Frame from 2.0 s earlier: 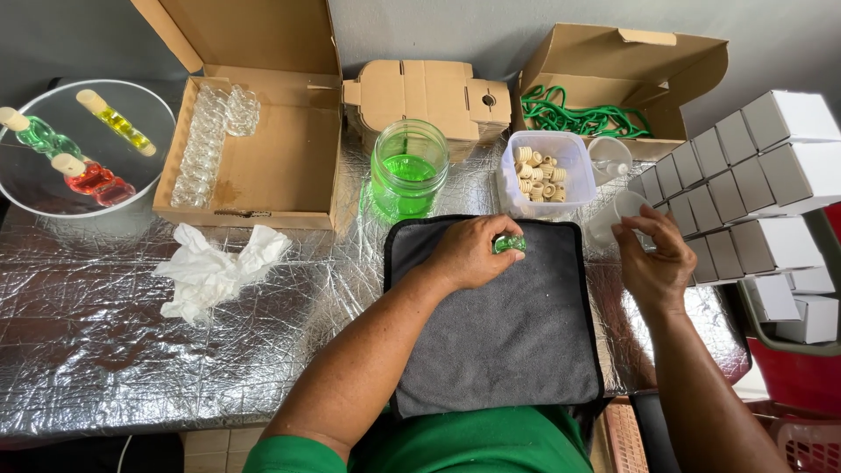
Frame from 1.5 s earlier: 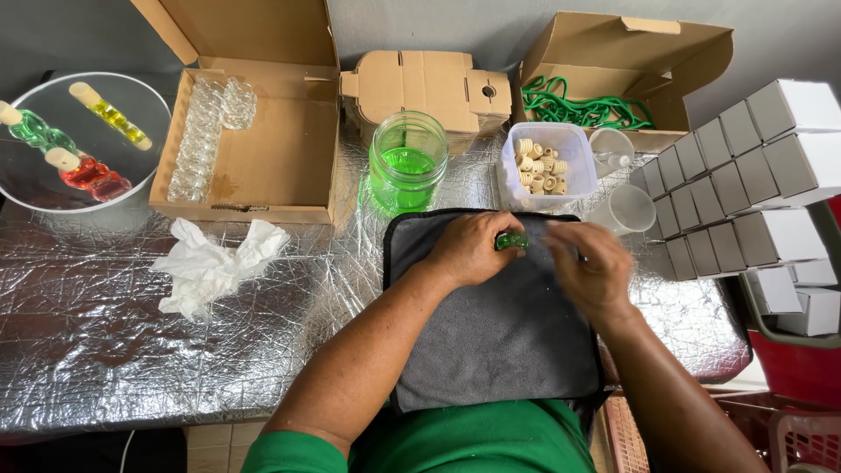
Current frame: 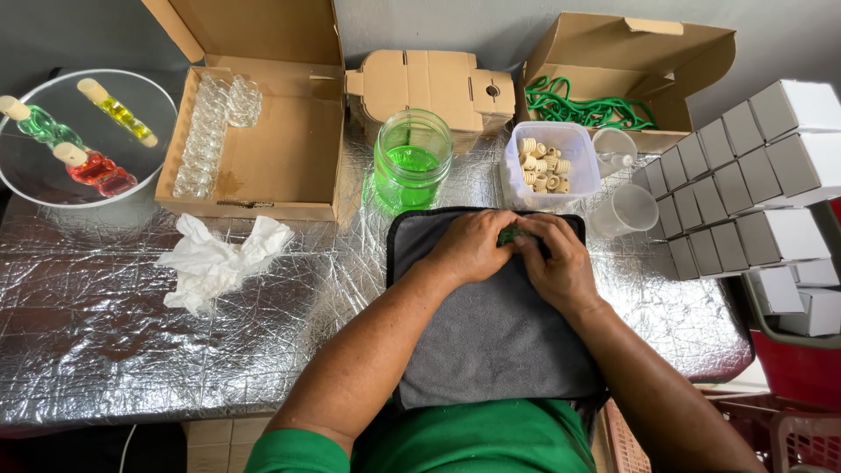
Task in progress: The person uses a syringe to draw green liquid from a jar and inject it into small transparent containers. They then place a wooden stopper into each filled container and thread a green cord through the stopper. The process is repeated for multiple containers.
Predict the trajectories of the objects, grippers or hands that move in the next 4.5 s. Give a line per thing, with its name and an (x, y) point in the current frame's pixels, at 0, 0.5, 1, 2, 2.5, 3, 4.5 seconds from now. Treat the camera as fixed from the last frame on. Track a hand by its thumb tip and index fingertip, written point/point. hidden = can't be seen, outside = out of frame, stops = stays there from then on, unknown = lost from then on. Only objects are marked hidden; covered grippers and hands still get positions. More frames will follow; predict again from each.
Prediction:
small glass bottle of green liquid: (507, 236) (518, 242) (533, 263) (531, 242) (504, 257) (544, 241) (541, 242)
left hand: (517, 244)/(519, 223) (523, 262)/(523, 223) (514, 291)/(508, 246) (526, 250)/(514, 236) (511, 266)/(505, 250) (500, 280)/(503, 258) (473, 311)/(466, 260)
right hand: (519, 235)/(521, 219) (524, 244)/(521, 226) (533, 258)/(531, 244) (521, 252)/(545, 214) (506, 270)/(514, 233) (537, 251)/(547, 227) (544, 168)/(538, 150)

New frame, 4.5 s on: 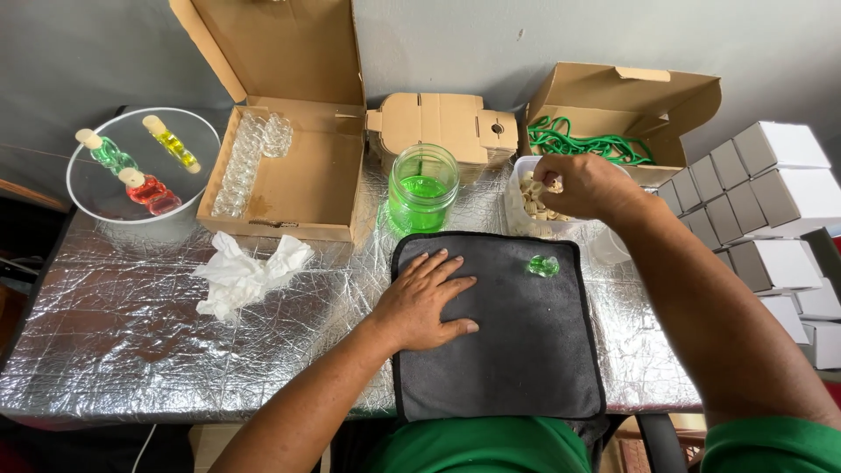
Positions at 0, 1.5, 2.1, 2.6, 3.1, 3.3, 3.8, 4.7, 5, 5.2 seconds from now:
wooden stopper cap: (553, 183) (508, 238) (507, 239) (506, 238) (510, 256) (503, 244) (507, 240) (517, 252) stops
green cord: hidden hidden (642, 102) (570, 205) (503, 301) (496, 306) (500, 311) (539, 279) (517, 291) (513, 288)
left hand: (478, 327)/(472, 280) (517, 253)/(510, 231) (515, 251)/(508, 232) (515, 247)/(511, 235) (511, 254)/(520, 249) (506, 242)/(511, 240) (508, 241)/(506, 247) (519, 247)/(521, 242) (505, 244)/(525, 233) (504, 244)/(527, 232)
right hand: (547, 197)/(542, 180) (582, 142)/(586, 151) (698, 73)/(699, 58) unknown

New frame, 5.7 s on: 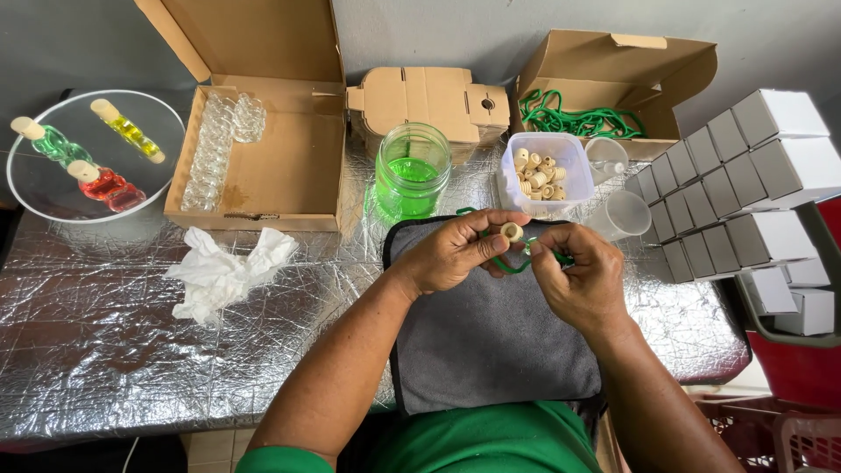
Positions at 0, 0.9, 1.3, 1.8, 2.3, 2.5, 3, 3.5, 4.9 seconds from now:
wooden stopper cap: (511, 233) (513, 237) (513, 245) (516, 248) (520, 242) (514, 249) (502, 263) (503, 259) (509, 255)
green cord: (510, 269) (512, 266) (510, 268) (540, 262) (501, 272) (490, 287) (486, 289) (487, 294) (492, 294)
left hand: (506, 241)/(524, 218) (510, 250)/(517, 225) (511, 256)/(515, 231) (517, 259)/(518, 231) (493, 235)/(500, 225) (498, 237)/(501, 234) (495, 243)/(495, 251) (496, 242)/(494, 252) (498, 251)/(496, 257)
right hand: (535, 239)/(541, 251) (525, 242)/(525, 235) (522, 250)/(522, 219) (519, 257)/(514, 234) (523, 251)/(521, 229) (516, 258)/(513, 235) (502, 269)/(503, 249) (510, 268)/(511, 246) (516, 261)/(511, 244)

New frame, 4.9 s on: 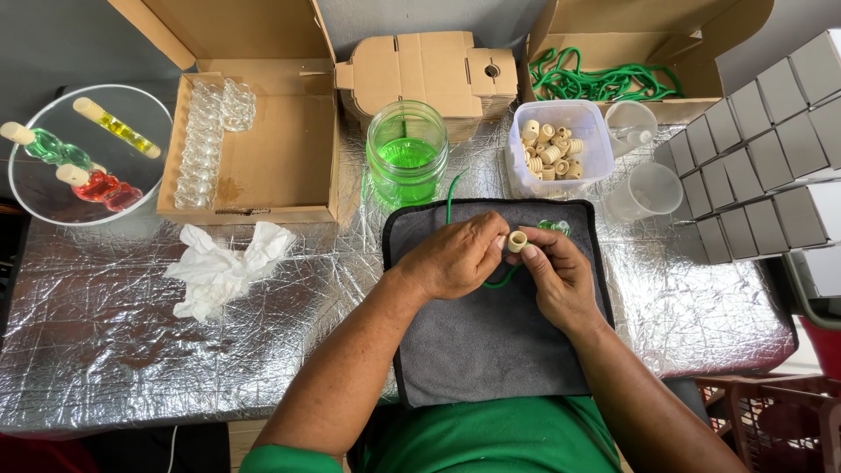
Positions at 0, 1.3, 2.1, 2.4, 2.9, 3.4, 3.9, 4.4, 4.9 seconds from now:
wooden stopper cap: (516, 240) (563, 245) (649, 256) (658, 249) (674, 242) (705, 154) (707, 86) (759, 110) (740, 121)
green cord: (497, 284) (513, 273) (596, 246) (603, 241) (614, 235) (644, 163) (633, 126) (675, 141) (669, 171)
left hand: (502, 238)/(500, 244) (494, 223)/(480, 239) (479, 214)/(466, 222) (478, 217)/(465, 229) (473, 216)/(457, 229) (507, 227)/(516, 234) (493, 214)/(494, 230) (481, 208)/(483, 223) (510, 244)/(506, 255)
right hand: (523, 247)/(519, 228) (562, 252)/(553, 232) (654, 264)/(638, 246) (663, 257)/(647, 238) (676, 246)/(665, 229) (714, 167)/(694, 141) (711, 91)/(693, 72) (756, 117)/(747, 89) (742, 131)/(735, 99)

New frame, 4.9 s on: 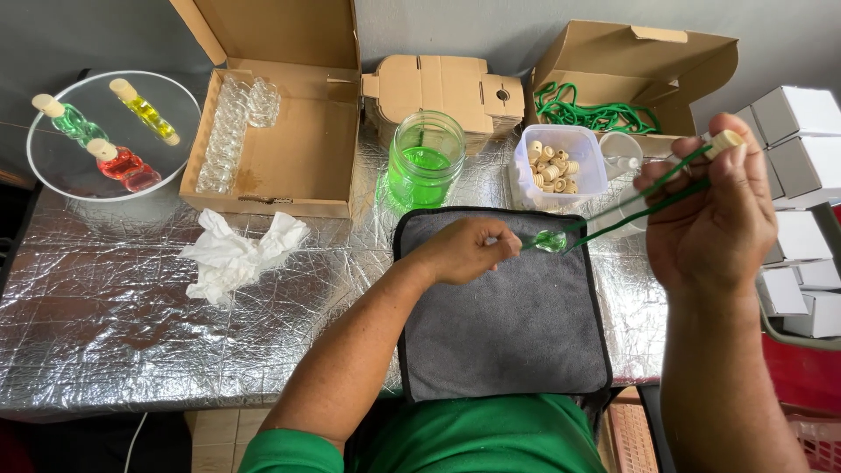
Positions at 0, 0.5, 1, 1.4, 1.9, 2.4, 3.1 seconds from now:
wooden stopper cap: (724, 143) (552, 235) (509, 240) (491, 238) stops
green cord: (664, 184) (555, 295) (530, 275) (517, 274) stops
left hand: (518, 246)/(512, 257) (533, 268)/(541, 230) (518, 251)/(506, 238) (493, 245)/(485, 236) (490, 249)/(485, 236) (490, 248)/(487, 233) (501, 240)/(497, 225)
right hand: (726, 151)/(720, 126) (555, 240)/(538, 210) (546, 220)/(534, 208) (576, 171)/(571, 174) (552, 174)/(558, 172) (565, 171)/(558, 155) (561, 167)/(561, 154)

